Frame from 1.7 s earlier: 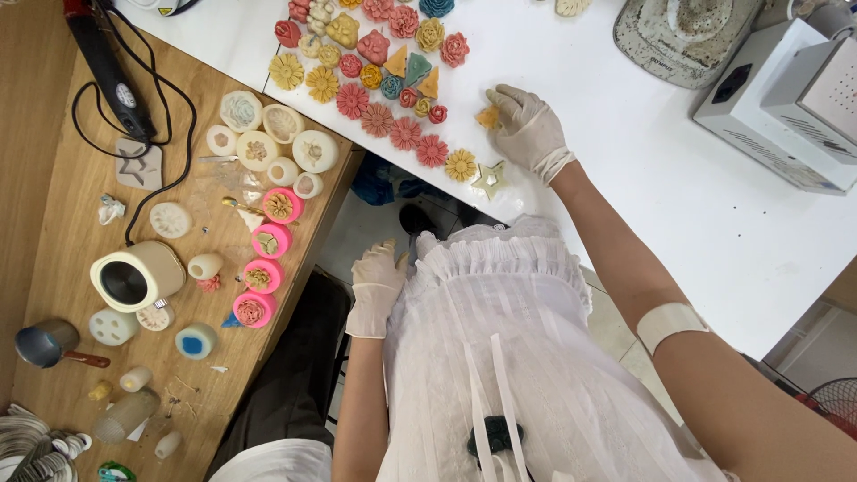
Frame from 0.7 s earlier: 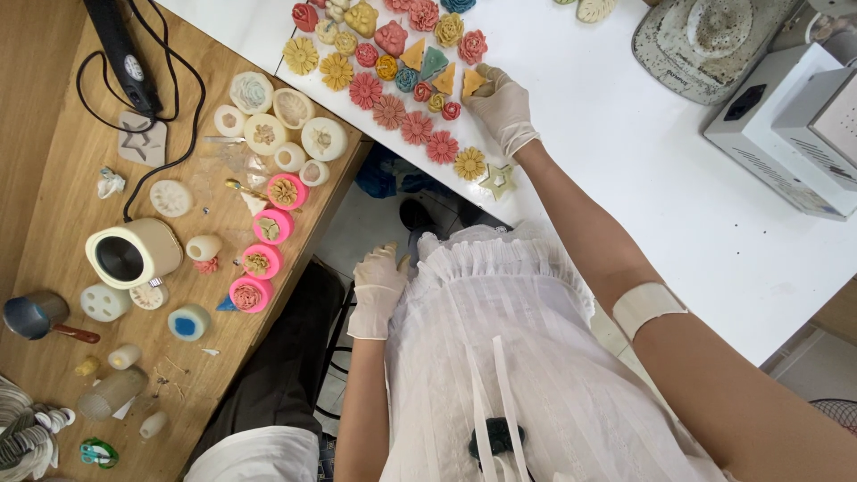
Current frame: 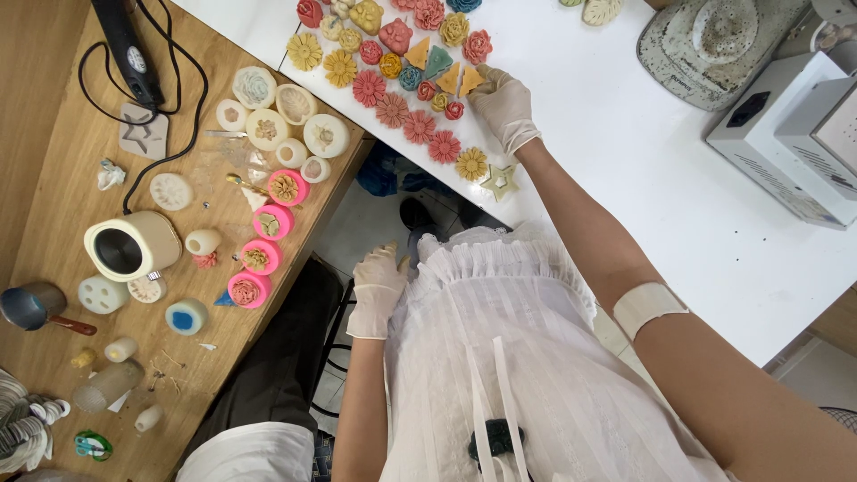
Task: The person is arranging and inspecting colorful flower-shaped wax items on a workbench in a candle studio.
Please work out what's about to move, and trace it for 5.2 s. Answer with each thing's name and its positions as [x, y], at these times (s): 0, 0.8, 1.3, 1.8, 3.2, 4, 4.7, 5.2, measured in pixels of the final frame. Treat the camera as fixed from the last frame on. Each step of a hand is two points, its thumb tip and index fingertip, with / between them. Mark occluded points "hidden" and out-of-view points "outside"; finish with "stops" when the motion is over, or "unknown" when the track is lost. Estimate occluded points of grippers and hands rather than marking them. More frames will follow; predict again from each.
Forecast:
orange tree-shaped wax piece: [470, 80] [471, 72] [462, 65] [460, 64] hidden hidden [486, 60] [486, 60]
right hand: [474, 94]/[481, 66] [456, 79]/[465, 51] [442, 81]/[456, 45] [441, 79]/[457, 47] [435, 69]/[446, 33] [433, 63]/[446, 36] [564, 77]/[562, 69] [557, 131]/[555, 124]

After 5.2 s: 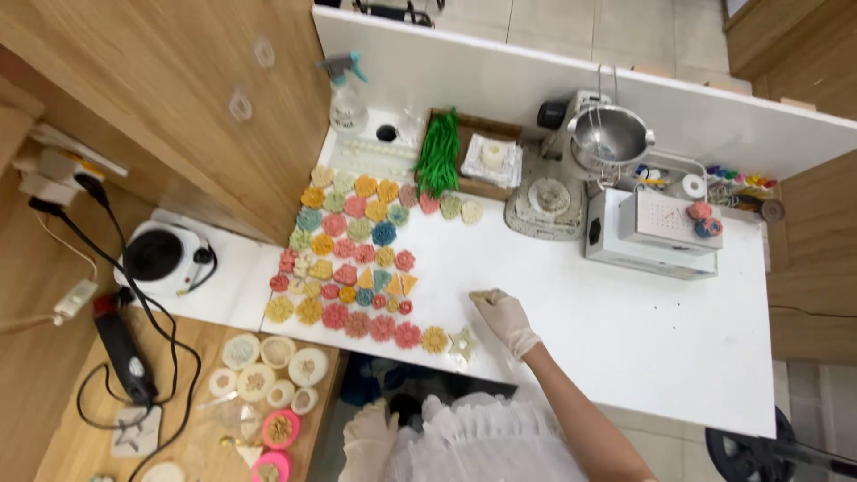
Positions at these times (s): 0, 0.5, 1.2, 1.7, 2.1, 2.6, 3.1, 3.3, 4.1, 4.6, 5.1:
left hand: [399, 417]/[384, 406] [408, 438]/[389, 430] [423, 450]/[403, 448] [417, 453]/[396, 452] [417, 461]/[396, 467] [417, 460]/[397, 460] [416, 459]/[395, 459] [421, 458]/[399, 458] [421, 473]/[402, 475] [416, 478]/[400, 480] outside
right hand: [479, 301]/[476, 296] [444, 273]/[440, 263] [429, 279]/[426, 268] [419, 239]/[413, 235] [401, 238]/[396, 236] [411, 238]/[410, 237] [428, 237]/[425, 233] [427, 240]/[425, 237] [415, 239]/[416, 239] [454, 289]/[455, 290] [387, 393]/[391, 387]

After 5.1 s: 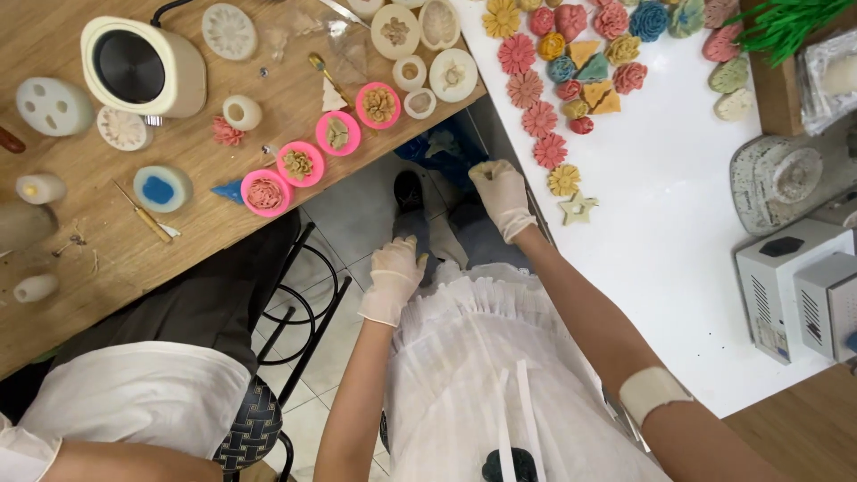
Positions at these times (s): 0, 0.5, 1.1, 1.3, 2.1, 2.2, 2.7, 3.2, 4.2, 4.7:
blue tree-shaped wax piece: [229, 191] [229, 191] [229, 191] [229, 191] [229, 191] [229, 191] [229, 191] [211, 190] [412, 163] [495, 246]
left hand: [424, 254]/[409, 243] [373, 294]/[355, 281] [394, 267]/[381, 254] [451, 255]/[446, 252] [509, 305]/[502, 299] [522, 313]/[508, 308] [384, 271]/[360, 265] [230, 206]/[189, 168] [395, 179]/[413, 162] [507, 281]/[491, 221]
right hand: [474, 171]/[478, 170] [467, 150]/[468, 148] [454, 196]/[453, 185] [465, 177]/[453, 166] [472, 145]/[422, 131] [486, 155]/[434, 138] [558, 183]/[534, 169] [610, 212]/[595, 198] [403, 225]/[420, 183] [477, 270]/[548, 203]

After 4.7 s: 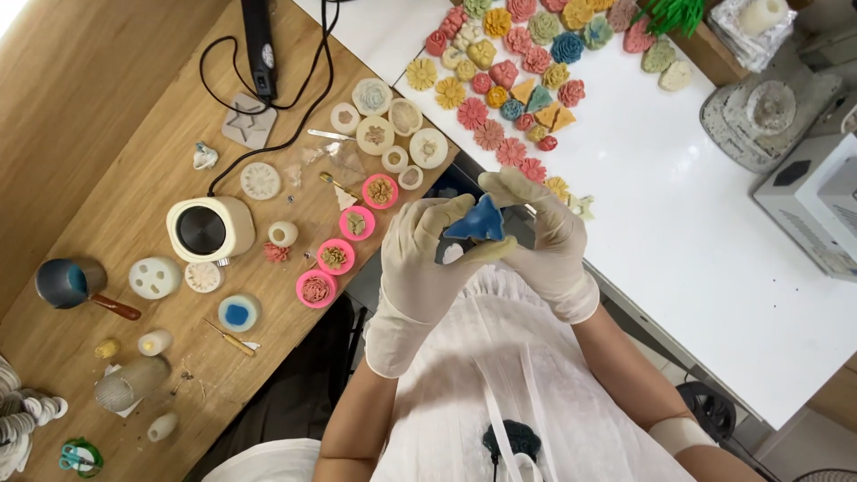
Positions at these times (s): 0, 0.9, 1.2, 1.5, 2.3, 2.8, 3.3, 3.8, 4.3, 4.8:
blue tree-shaped wax piece: [478, 221] [539, 240] [540, 244] [539, 246] [525, 241] [446, 263] [365, 295] [259, 316] [257, 282] [252, 282]
left hand: [500, 242]/[462, 202] [515, 253]/[516, 229] [521, 238]/[516, 224] [524, 242]/[518, 225] [535, 270]/[525, 217] [455, 290]/[444, 253] [377, 300]/[355, 271] [264, 308]/[239, 315] [262, 279]/[232, 289] [294, 289]/[279, 293]
right hand: [480, 248]/[503, 177] [526, 270]/[511, 212] [527, 275]/[510, 216] [529, 280]/[513, 218] [529, 269]/[512, 213] [453, 273]/[430, 232] [373, 310]/[328, 272] [383, 292]/[351, 261] [415, 278]/[395, 249] [409, 287]/[387, 264]

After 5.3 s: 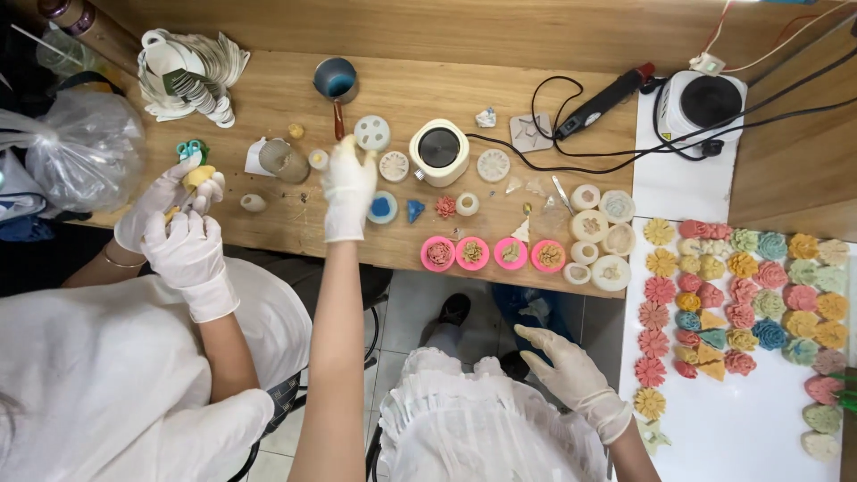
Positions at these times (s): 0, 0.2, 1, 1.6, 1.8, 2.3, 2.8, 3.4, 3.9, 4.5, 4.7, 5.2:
small yellow wax rose: [296, 131] hidden hidden [586, 293] [661, 361] [711, 436] [731, 402] [736, 396] [740, 400] [732, 397] [729, 398] [697, 395]
left hand: [369, 156]/[355, 144] [313, 133]/[307, 122] [282, 143]/[266, 128] [590, 306]/[595, 276] [663, 380]/[676, 349] [704, 459]/[715, 415] [658, 428]/[659, 397] [663, 432]/[663, 402] [662, 434]/[664, 407] [651, 423]/[654, 398] [645, 417]/[645, 389] [576, 335]/[570, 312]
right hand: [523, 358]/[519, 328] [541, 367]/[541, 339] [560, 372]/[568, 349] [592, 354]/[633, 324] [633, 387]/[690, 373] [695, 446]/[736, 435] [723, 400]/[740, 399] [719, 392]/[741, 392] [716, 390]/[746, 384] [708, 387]/[737, 382] [703, 393]/[737, 386] [719, 406]/[761, 391]

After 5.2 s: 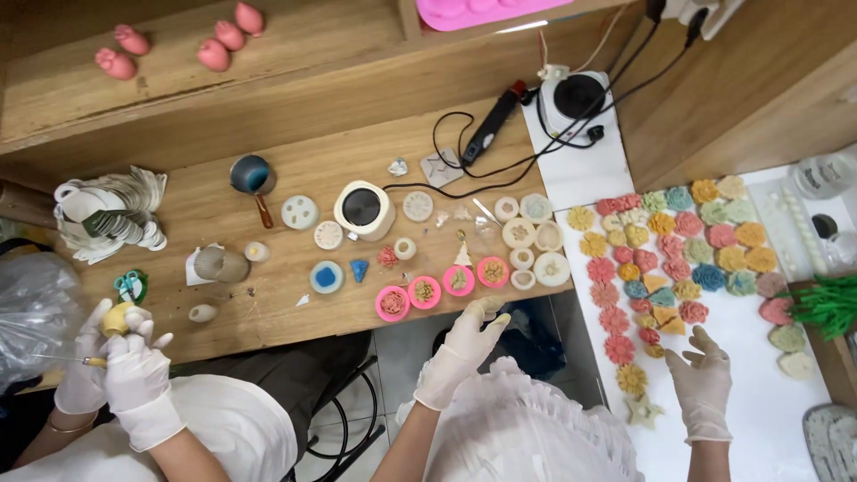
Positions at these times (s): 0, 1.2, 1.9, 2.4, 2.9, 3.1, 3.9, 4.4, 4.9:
bunch of pink wax buds: [218, 47] [170, 11] [111, 11] [100, 21] [347, 209] [420, 265] [559, 419] [570, 439] [566, 425]
single pink wax bud: [249, 19] [249, 19] [249, 19] [342, 128] [422, 222] [513, 352] [693, 455] [664, 354] [644, 337]
left hand: [506, 319]/[499, 302] [174, 5]/[144, 1] [115, 1]/outside [107, 5]/[100, 21] unknown
right hand: [666, 352]/[695, 329] [568, 299]/[573, 284] [514, 297]/[516, 279] [195, 59]/[150, 6] [411, 225]/[415, 204] [511, 351]/[524, 336] [703, 456]/[716, 449] [688, 366]/[699, 356] [668, 345]/[677, 336]

